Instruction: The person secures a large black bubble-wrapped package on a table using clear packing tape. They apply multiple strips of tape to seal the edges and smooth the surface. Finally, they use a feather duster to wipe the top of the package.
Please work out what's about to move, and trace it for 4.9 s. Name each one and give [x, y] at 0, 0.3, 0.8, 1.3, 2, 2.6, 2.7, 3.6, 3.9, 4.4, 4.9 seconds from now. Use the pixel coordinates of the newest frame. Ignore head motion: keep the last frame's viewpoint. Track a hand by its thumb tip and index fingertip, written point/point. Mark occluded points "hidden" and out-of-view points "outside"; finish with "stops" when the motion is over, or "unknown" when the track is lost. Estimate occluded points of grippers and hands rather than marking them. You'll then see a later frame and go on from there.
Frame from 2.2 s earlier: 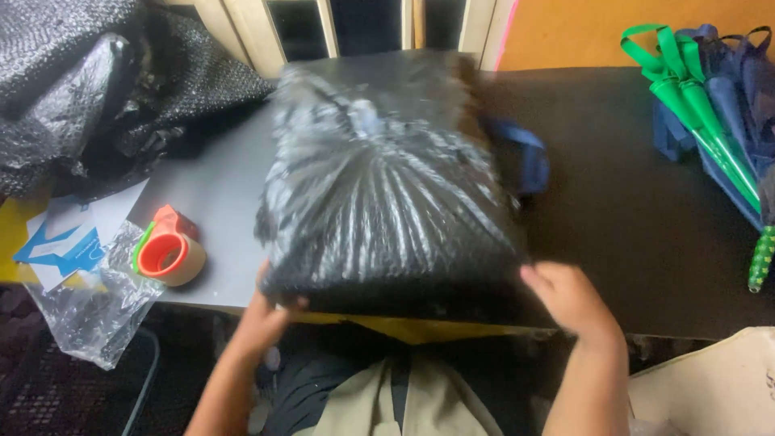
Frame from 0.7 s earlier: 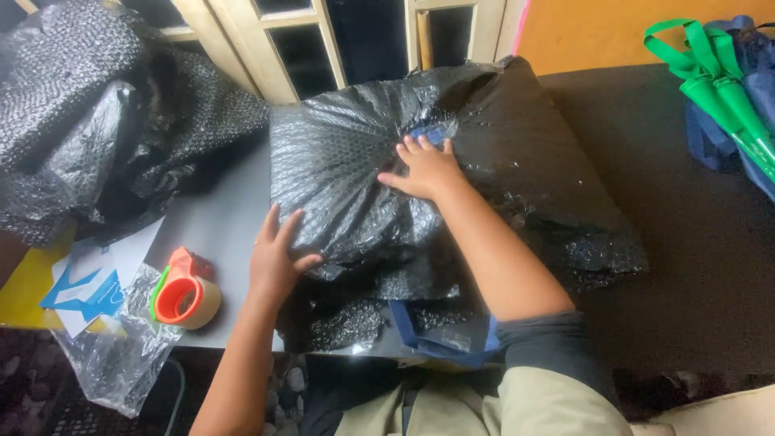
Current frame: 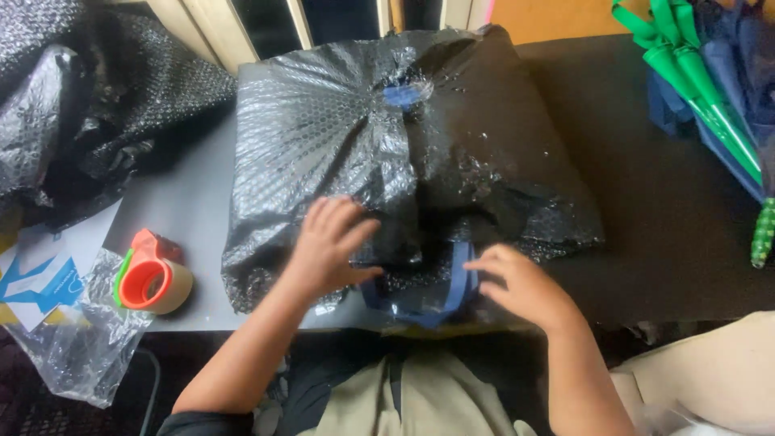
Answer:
left hand: [375, 266]/[377, 218] [405, 252]/[422, 220] [418, 198]/[415, 172] [428, 179]/[418, 175] [428, 180]/[424, 177] [417, 235]/[416, 231] [412, 242]/[413, 238] [401, 246]/[406, 239] [403, 253]/[403, 240] [367, 253]/[364, 233] [397, 299]/[373, 230]
right hand: [485, 293]/[469, 264] [481, 233]/[476, 228] [511, 200]/[508, 194] [460, 315]/[445, 267] [412, 172]/[421, 185] [436, 275]/[436, 266] [436, 239]/[430, 229] [428, 241]/[424, 240] [417, 231]/[406, 219] [405, 251]/[408, 222] [435, 267]/[434, 262]

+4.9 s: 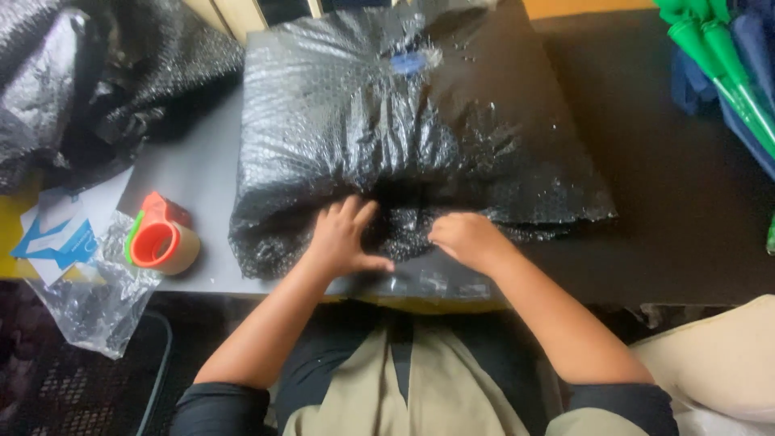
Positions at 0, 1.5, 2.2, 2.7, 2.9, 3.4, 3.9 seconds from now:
black bubble-wrapped package: [409, 131] [399, 135] [390, 141] stops
left hand: [392, 269]/[372, 200] [354, 201]/[354, 199] [367, 202]/[364, 197] [383, 215]/[395, 193] stops
right hand: [433, 240]/[432, 235] [416, 198]/[414, 202] [407, 188]/[415, 179] [503, 256]/[506, 261] [499, 316]/[504, 310] [475, 308]/[484, 303] [469, 308]/[476, 309]

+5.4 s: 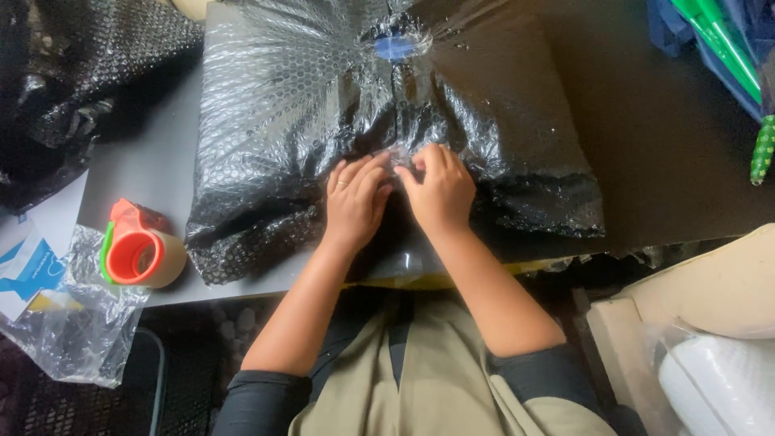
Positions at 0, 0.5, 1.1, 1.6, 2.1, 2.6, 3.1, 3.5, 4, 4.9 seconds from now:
black bubble-wrapped package: [391, 119] [391, 114] [392, 112] [390, 110] [393, 124] [417, 98] [432, 86] [436, 70] [436, 79] [437, 79]
left hand: [393, 186]/[385, 174] [386, 180]/[392, 167] [383, 185]/[393, 162] [384, 209]/[394, 187] [390, 207]/[387, 173] [276, 210]/[237, 187] [290, 227]/[279, 190] [302, 256]/[309, 230] [328, 262]/[323, 248] [316, 253]/[313, 252]
right hand: [397, 174]/[418, 162] [400, 139]/[406, 136] [398, 159]/[400, 136] [407, 187]/[398, 142] [411, 196]/[403, 147] [460, 176]/[450, 123] [455, 131]/[444, 104] [443, 184]/[433, 180] [401, 225]/[394, 222] [405, 232]/[414, 223]

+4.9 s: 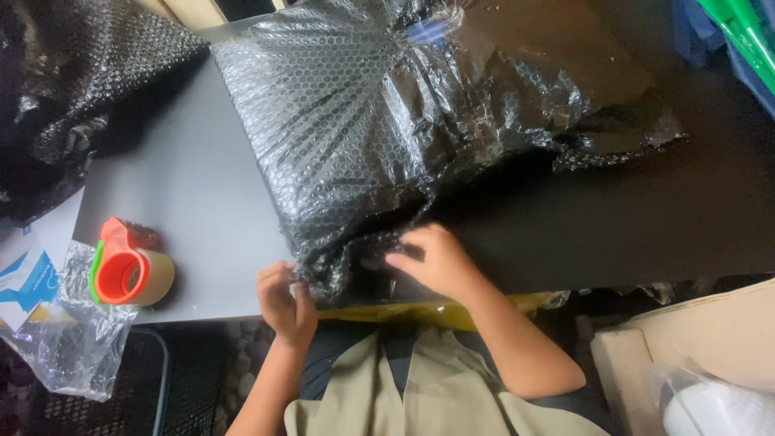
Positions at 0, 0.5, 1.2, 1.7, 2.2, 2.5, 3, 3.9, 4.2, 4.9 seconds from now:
black bubble-wrapped package: [426, 97] [422, 99] [426, 100] [429, 99] [430, 96] [428, 96] [430, 98] [434, 112] [431, 109] [433, 115]
left hand: [297, 279]/[294, 278] [331, 301]/[306, 275] [346, 275]/[346, 253] [345, 255]/[345, 241] [336, 244]/[326, 240] [349, 227]/[355, 213] [347, 225]/[345, 203] [341, 230]/[341, 203] stops
right hand: [390, 259]/[402, 247] [387, 267]/[378, 225] [398, 276]/[395, 286] [345, 231]/[363, 246] [347, 198]/[352, 191] [345, 198]/[348, 183] [374, 199]/[366, 204] [472, 317]/[472, 308] [446, 306]/[450, 306] [455, 317]/[453, 317]

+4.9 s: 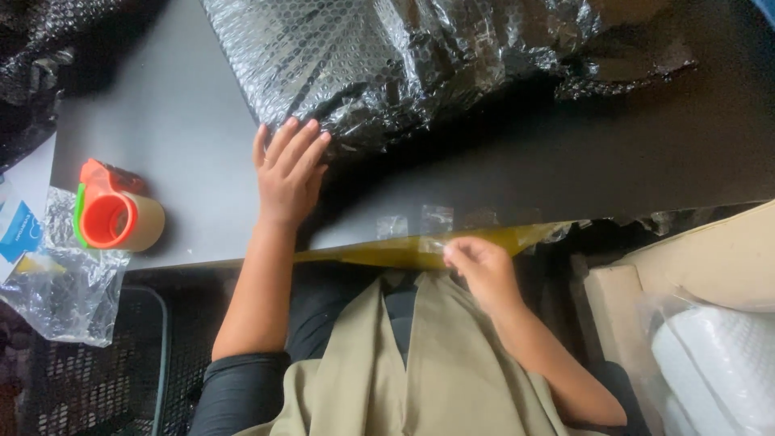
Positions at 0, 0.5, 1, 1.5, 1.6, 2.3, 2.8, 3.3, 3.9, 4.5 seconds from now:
black bubble-wrapped package: [424, 36] [422, 39] [423, 36] [420, 34] [419, 35] [421, 12] [424, 10] [431, 14] [379, 26] [366, 20]
clear tape strip: [435, 228] [436, 225] [437, 223] [457, 199] [490, 176] [327, 125] [327, 130] [329, 128] [222, 77] [222, 77]
left hand: [327, 162]/[327, 135] [328, 164]/[329, 137] [327, 163]/[329, 137] [329, 166]/[329, 141] [329, 166]/[329, 141] [332, 162]/[328, 137] [331, 166]/[316, 148] [350, 175]/[339, 140] [317, 157]/[298, 121] [447, 156]/[462, 149]
right hand: [448, 254]/[446, 255] [449, 267]/[460, 258] [442, 253]/[440, 252] [481, 195]/[483, 196] [514, 176]/[516, 179] [343, 143]/[353, 148] [337, 133]/[328, 115] [352, 144]/[332, 102] [573, 173]/[598, 158] [538, 148]/[557, 128]

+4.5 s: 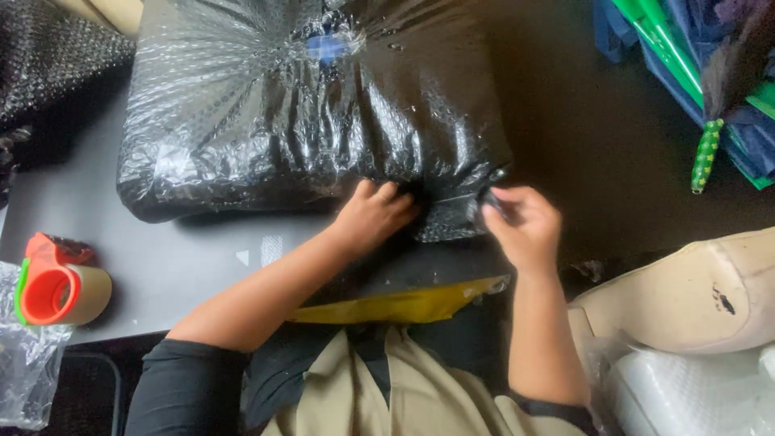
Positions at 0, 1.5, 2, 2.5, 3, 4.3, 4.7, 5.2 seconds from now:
clear tape strip: [349, 291] [349, 291] [349, 291] [348, 291] [293, 346] [447, 170] [451, 158] [464, 162]
left hand: [401, 216]/[414, 209] [419, 196]/[436, 184] [417, 181]/[434, 159] [414, 178]/[432, 161] [410, 180]/[430, 164] [410, 186]/[432, 170] [410, 187]/[432, 171] [168, 176]/[119, 155]
right hand: [479, 210]/[492, 192] [448, 167]/[485, 136] [414, 257]/[419, 258] [351, 306]/[355, 310] [318, 356]/[319, 353] [453, 171]/[466, 165] [449, 172]/[446, 144] [604, 148]/[628, 124]

